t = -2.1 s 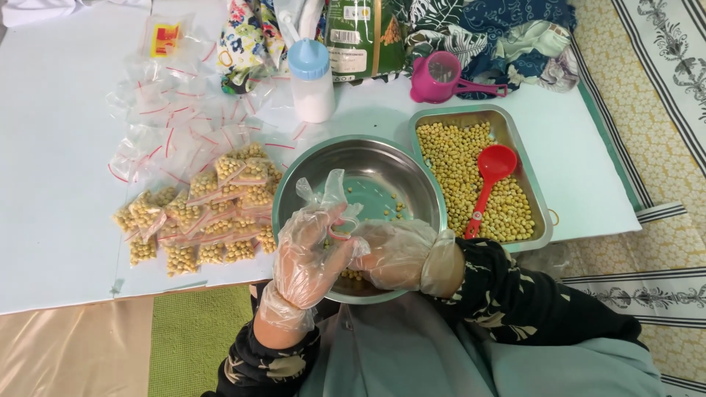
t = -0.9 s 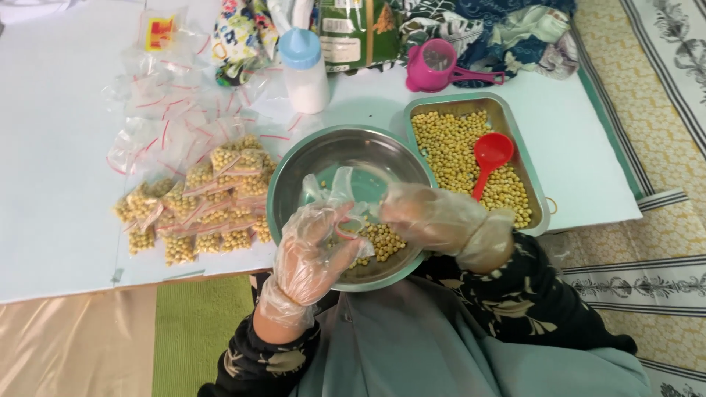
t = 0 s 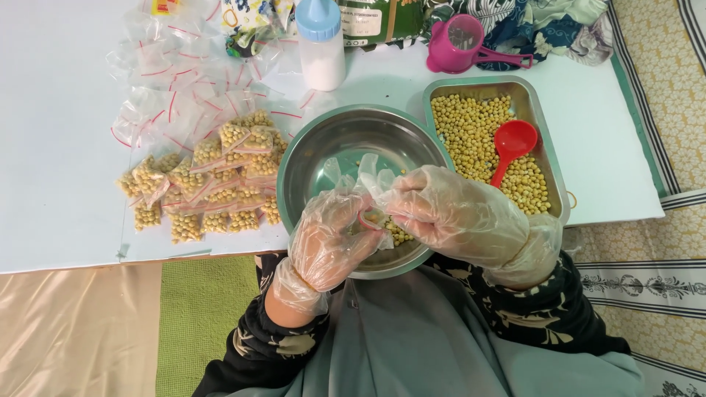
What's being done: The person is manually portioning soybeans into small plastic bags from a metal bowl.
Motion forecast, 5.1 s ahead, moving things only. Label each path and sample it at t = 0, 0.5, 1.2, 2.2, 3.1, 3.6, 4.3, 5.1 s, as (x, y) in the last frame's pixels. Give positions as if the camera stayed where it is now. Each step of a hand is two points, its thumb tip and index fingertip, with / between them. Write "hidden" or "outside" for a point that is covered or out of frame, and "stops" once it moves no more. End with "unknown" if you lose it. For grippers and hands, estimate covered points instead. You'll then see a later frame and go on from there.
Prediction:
small clear zip bag with red seal: (373, 218) (370, 220) (370, 222) (363, 220) (359, 222) (374, 222) (366, 226) (359, 223)
right hand: (400, 217)/(390, 207) (383, 246)/(388, 207) (398, 217)/(394, 209) (395, 208)/(392, 199) (383, 250)/(380, 227) (406, 218)/(402, 213) (411, 226)/(407, 212) (388, 255)/(385, 225)

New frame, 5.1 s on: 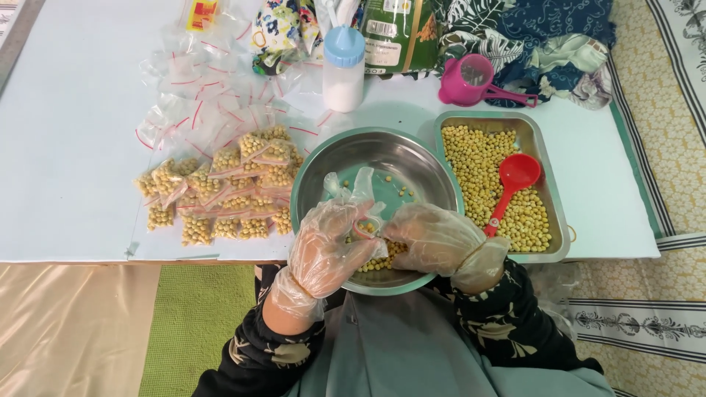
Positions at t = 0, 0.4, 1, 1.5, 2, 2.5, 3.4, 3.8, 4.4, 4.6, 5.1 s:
right hand: (389, 265)/(388, 236) (386, 256)/(385, 235) (385, 253)/(387, 235) (385, 253)/(384, 235) (385, 253)/(398, 240) (383, 254)/(398, 239) (384, 257)/(397, 241) (383, 255)/(395, 240) (381, 254)/(391, 239) (380, 244)/(390, 229) (366, 259)/(375, 237)

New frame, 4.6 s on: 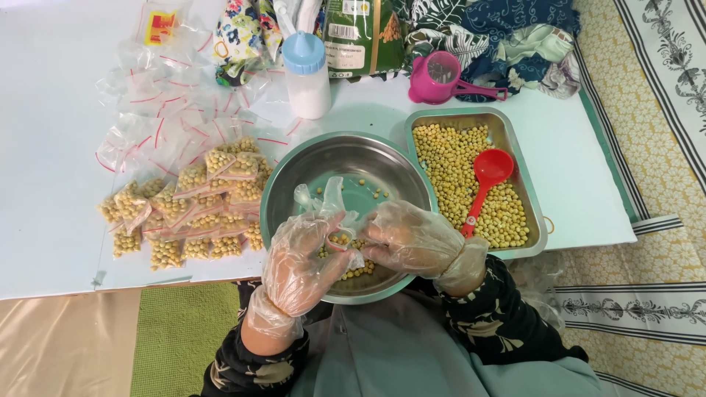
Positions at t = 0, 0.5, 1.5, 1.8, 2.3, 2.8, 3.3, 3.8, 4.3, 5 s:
small clear zip bag with red seal: (340, 239) (341, 239) (349, 240) (360, 243) (343, 237) (343, 241) (347, 238) (359, 236) (358, 235) (379, 222)
left hand: (358, 257)/(345, 216) (360, 255)/(350, 217) (366, 253)/(355, 214) (373, 254)/(362, 221) (357, 252)/(347, 217) (360, 257)/(349, 216) (363, 253)/(352, 216) (373, 251)/(362, 218) (377, 235)/(365, 215) (361, 237)/(370, 207)
right hand: (358, 253)/(369, 237) (346, 269)/(355, 245) (389, 224)/(396, 227) (375, 243)/(387, 245) (385, 242)/(376, 226) (376, 260)/(378, 237) (392, 228)/(396, 227) (380, 234)/(373, 227) (363, 246)/(360, 227) (400, 223)/(394, 217)

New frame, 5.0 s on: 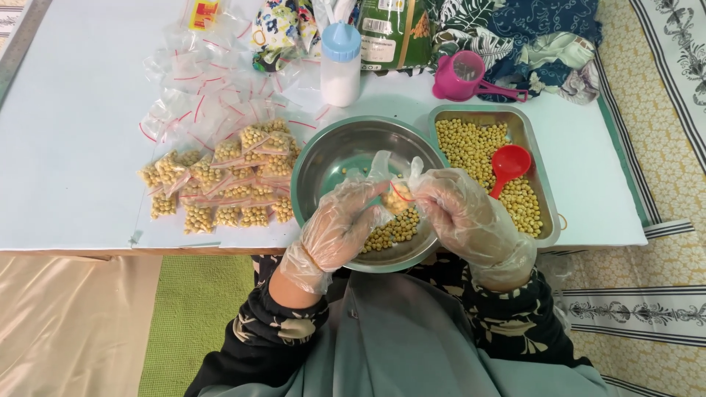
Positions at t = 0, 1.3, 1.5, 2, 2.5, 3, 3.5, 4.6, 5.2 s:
small clear zip bag with red seal: (397, 197) (400, 204) (406, 201) (409, 197) (408, 200) (406, 200) (408, 208) (394, 215) (390, 219)
left hand: (381, 209)/(390, 183) (403, 212)/(401, 195) (405, 207)/(409, 191) (406, 215)/(411, 192) (397, 214)/(400, 207) (402, 211)/(400, 196) (399, 232)/(407, 210) (384, 211)/(393, 215) (376, 217)/(383, 218)
right hand: (417, 199)/(412, 194) (423, 205)/(418, 197) (424, 195)/(422, 197) (437, 187)/(428, 179) (425, 189)/(421, 181) (420, 194)/(419, 193) (417, 194)/(415, 192) (413, 210)/(411, 206) (411, 214)/(408, 216)

